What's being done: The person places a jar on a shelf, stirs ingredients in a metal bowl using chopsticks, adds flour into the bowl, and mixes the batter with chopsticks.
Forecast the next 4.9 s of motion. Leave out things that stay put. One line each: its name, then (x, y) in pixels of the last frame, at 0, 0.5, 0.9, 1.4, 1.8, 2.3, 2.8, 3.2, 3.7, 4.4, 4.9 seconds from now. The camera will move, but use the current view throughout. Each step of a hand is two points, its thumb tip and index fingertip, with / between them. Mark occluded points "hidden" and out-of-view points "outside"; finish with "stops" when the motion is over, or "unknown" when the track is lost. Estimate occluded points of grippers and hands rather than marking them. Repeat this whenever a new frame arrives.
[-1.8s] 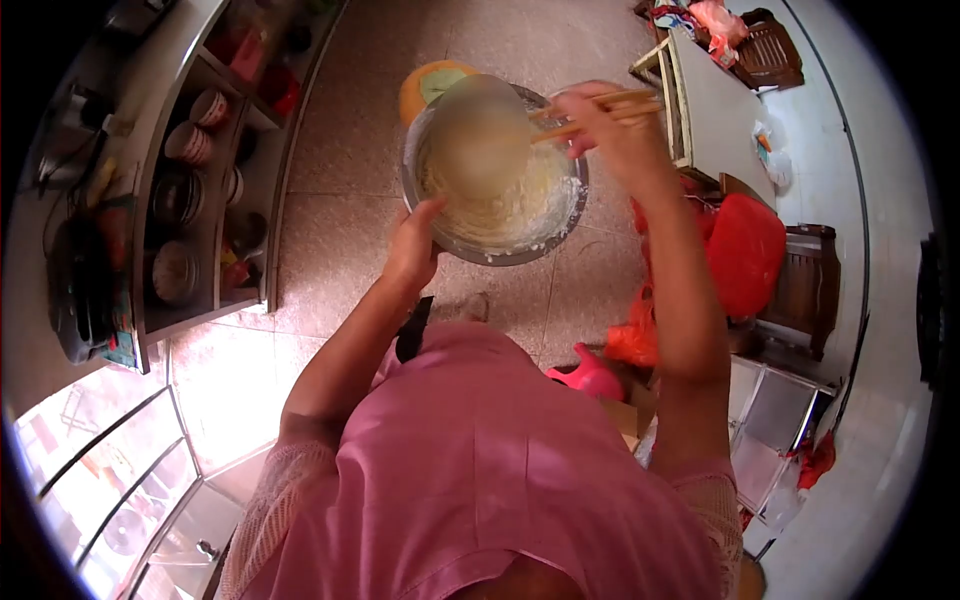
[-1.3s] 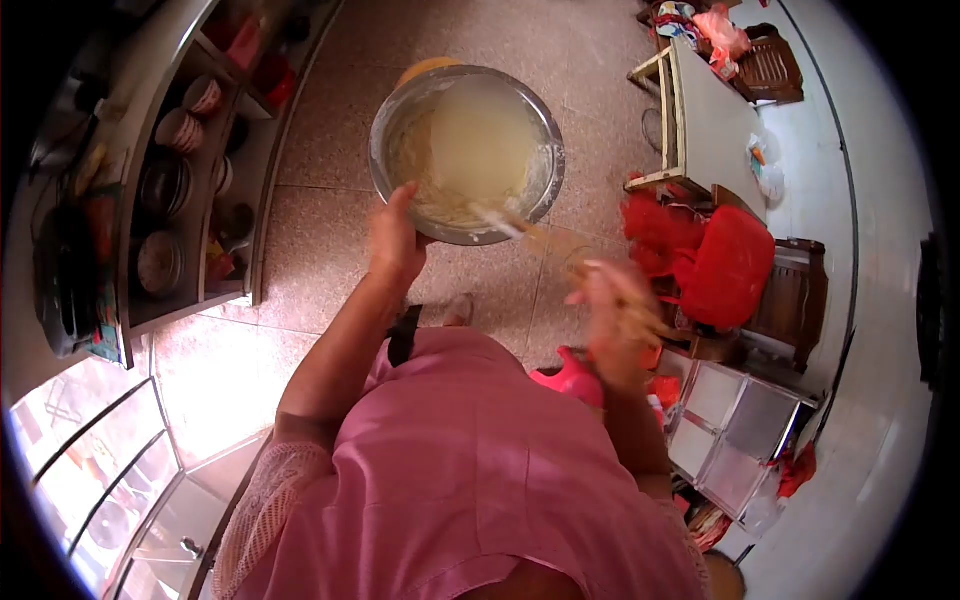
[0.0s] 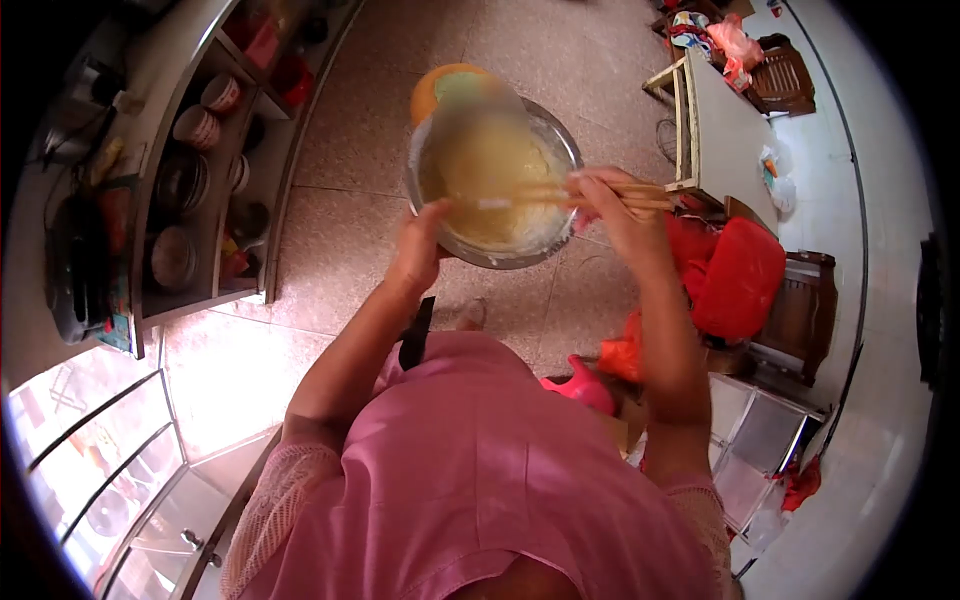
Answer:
metal mixing bowl: (495, 180) (496, 188) (483, 179) (490, 181) (506, 184) (494, 176) (485, 166) (501, 173) (482, 171) (497, 188) (465, 165)
pair of long wooden chopsticks: (558, 196) (563, 182) (605, 202) (593, 211) (595, 171) (614, 170) (615, 181) (567, 186) (611, 190) (526, 187) (546, 255)
left hand: (442, 199)/(448, 197) (445, 207)/(448, 200) (431, 201)/(435, 192) (436, 206)/(444, 199) (455, 204)/(455, 196) (444, 203)/(451, 197) (438, 195)/(443, 187) (446, 192)/(447, 184) (425, 189)/(437, 185) (441, 206)/(440, 193) (418, 203)/(417, 182)
right hand: (594, 171)/(582, 175) (592, 168)/(580, 176) (636, 181)/(624, 185) (627, 189)/(612, 195) (622, 160)/(613, 166) (626, 166)/(616, 170) (633, 173)/(623, 178) (603, 161)/(589, 167) (639, 174)/(632, 182) (538, 172)/(528, 167) (562, 252)/(557, 242)

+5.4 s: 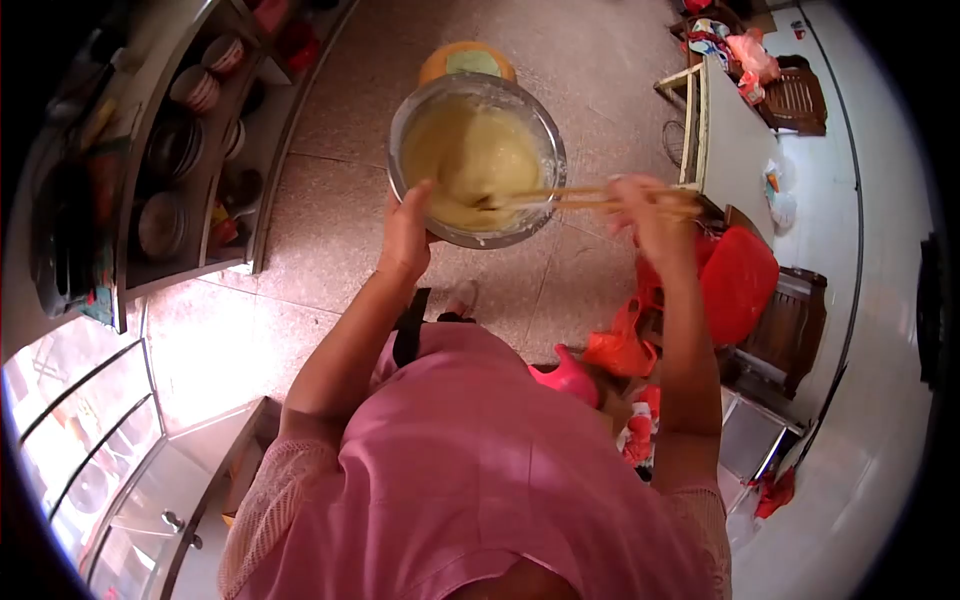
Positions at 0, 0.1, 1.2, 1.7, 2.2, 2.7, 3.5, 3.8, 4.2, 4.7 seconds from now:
metal mixing bowl: (477, 160) (485, 165) (507, 165) (492, 160) (489, 162) (494, 164) (477, 167) (479, 173) (515, 181) (514, 175)
pair of long wooden chopsticks: (588, 199) (603, 172) (629, 172) (629, 186) (612, 200) (606, 202) (591, 204) (590, 204) (587, 176) (611, 165)
left hand: (429, 184)/(430, 174) (431, 187)/(431, 177) (452, 184)/(455, 178) (438, 182)/(443, 176) (431, 183)/(434, 170) (437, 188)/(429, 157) (426, 190)/(429, 181) (426, 192)/(442, 192) (457, 194)/(458, 191) (459, 192)/(461, 189)
right hand: (613, 165)/(597, 166) (635, 151)/(618, 158) (644, 165)/(628, 166) (655, 175)/(642, 177) (644, 183)/(628, 186) (647, 192)/(634, 193) (624, 175)/(609, 180) (626, 178)/(609, 190) (615, 163)/(601, 170) (626, 165)/(613, 168)

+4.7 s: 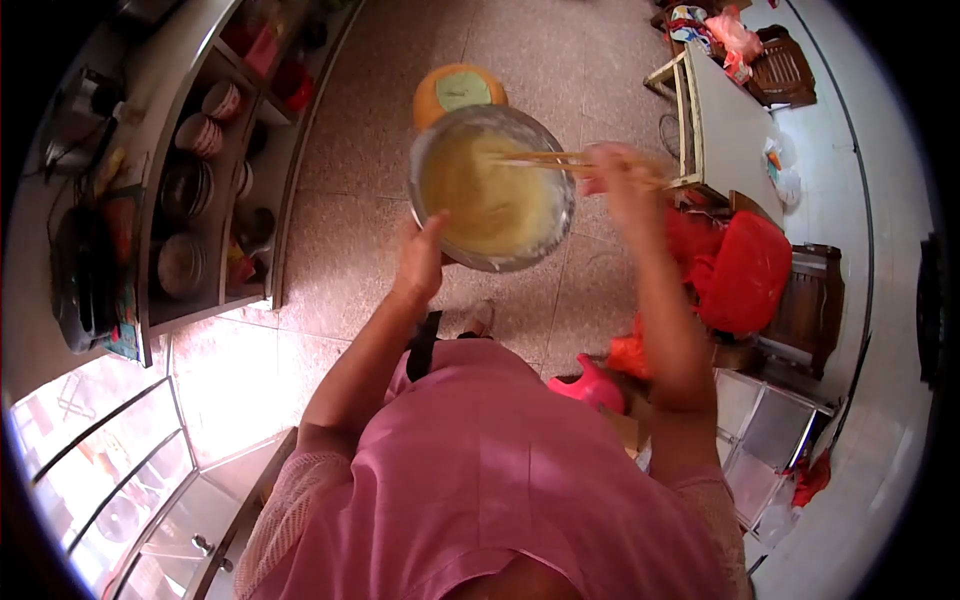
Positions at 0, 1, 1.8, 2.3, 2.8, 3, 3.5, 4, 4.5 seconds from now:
metal mixing bowl: (492, 187) (477, 188) (476, 185) (461, 173) (368, 124) (359, 79) outside outside outside
pair of long wooden chopsticks: (576, 162) (585, 179) (584, 158) (576, 123) (342, 49) (348, 50) outside outside hidden
left hand: (441, 210)/(445, 207) (421, 207)/(436, 205) (421, 209)/(437, 202) (397, 205)/(413, 199) (307, 161)/(322, 152) (313, 117)/(323, 112) (304, 9)/(305, 14) outside outside
right hand: (589, 159)/(579, 164) (574, 146)/(565, 151) (569, 132)/(565, 140) (540, 104)/(545, 112) (361, 53)/(365, 53) (356, 31)/(356, 32) outside outside unknown

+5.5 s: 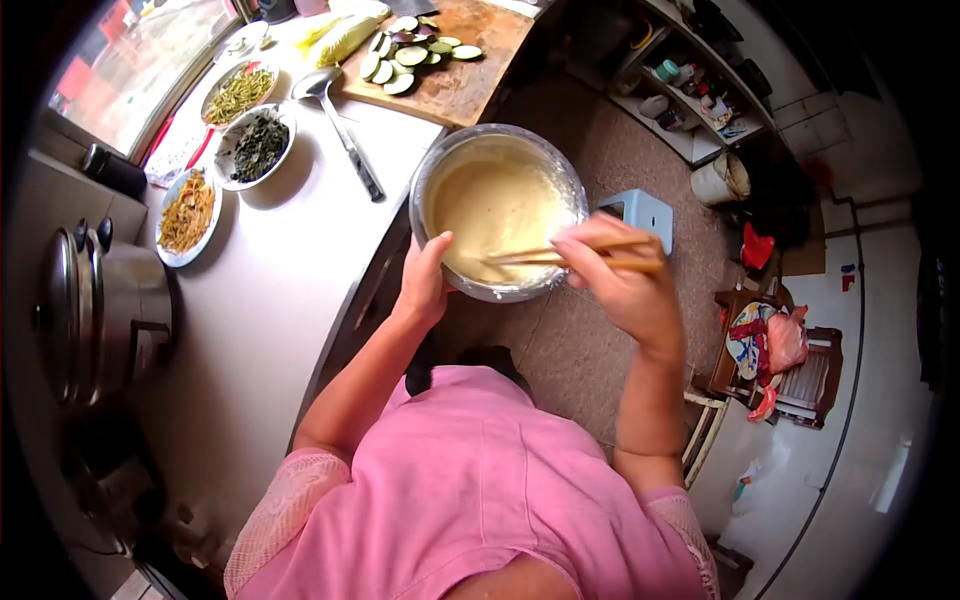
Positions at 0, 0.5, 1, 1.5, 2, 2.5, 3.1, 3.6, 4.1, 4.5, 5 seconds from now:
metal mixing bowl: (498, 213) (573, 127) (618, 89) (578, 11) outside outside outside outside outside outside outside
pair of long wooden chopsticks: (567, 256) (674, 139) (684, 65) outside outside outside outside outside outside stops
left hand: (446, 234)/(453, 220) (539, 136)/(537, 135) (589, 89)/(584, 90) (555, 14)/(551, 17) outside outside outside outside outside outside outside
right hand: (569, 243)/(562, 240) (677, 127)/(672, 130) (689, 63)/(686, 62) outside outside outside outside outside outside outside outside

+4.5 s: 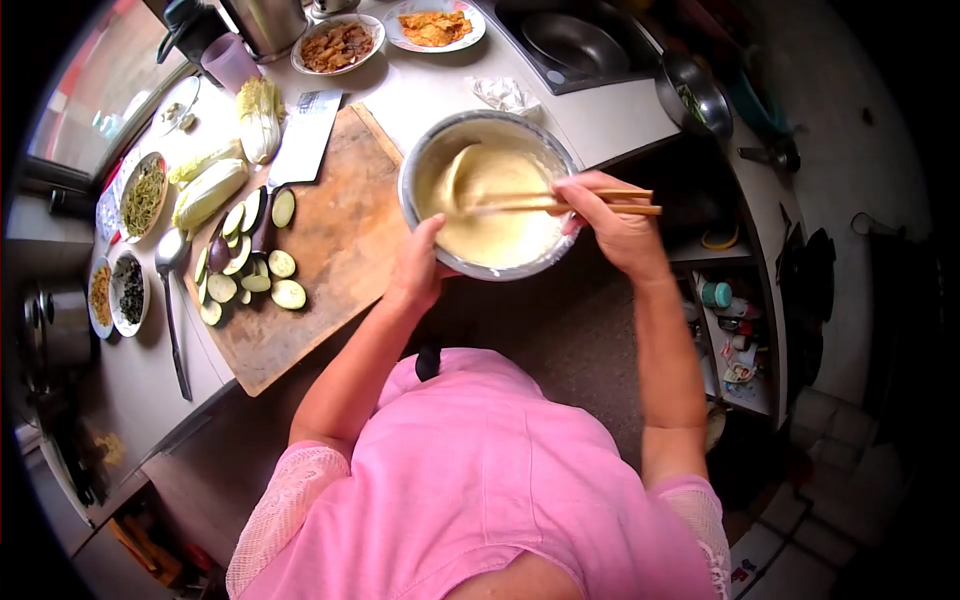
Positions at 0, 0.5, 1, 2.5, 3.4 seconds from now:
metal mixing bowl: (490, 195) (477, 174) (471, 174) (454, 176) (475, 185)
pair of long wooden chopsticks: (555, 201) (607, 179) (603, 144) (585, 145) (574, 159)
left hand: (435, 214)/(447, 209) (430, 200)/(434, 186) (423, 202)/(420, 182) (408, 207)/(405, 184) (429, 213)/(434, 202)
right hand: (577, 181)/(565, 187) (640, 169)/(629, 165) (694, 165)/(677, 158) (688, 152)/(669, 146) (599, 151)/(586, 155)

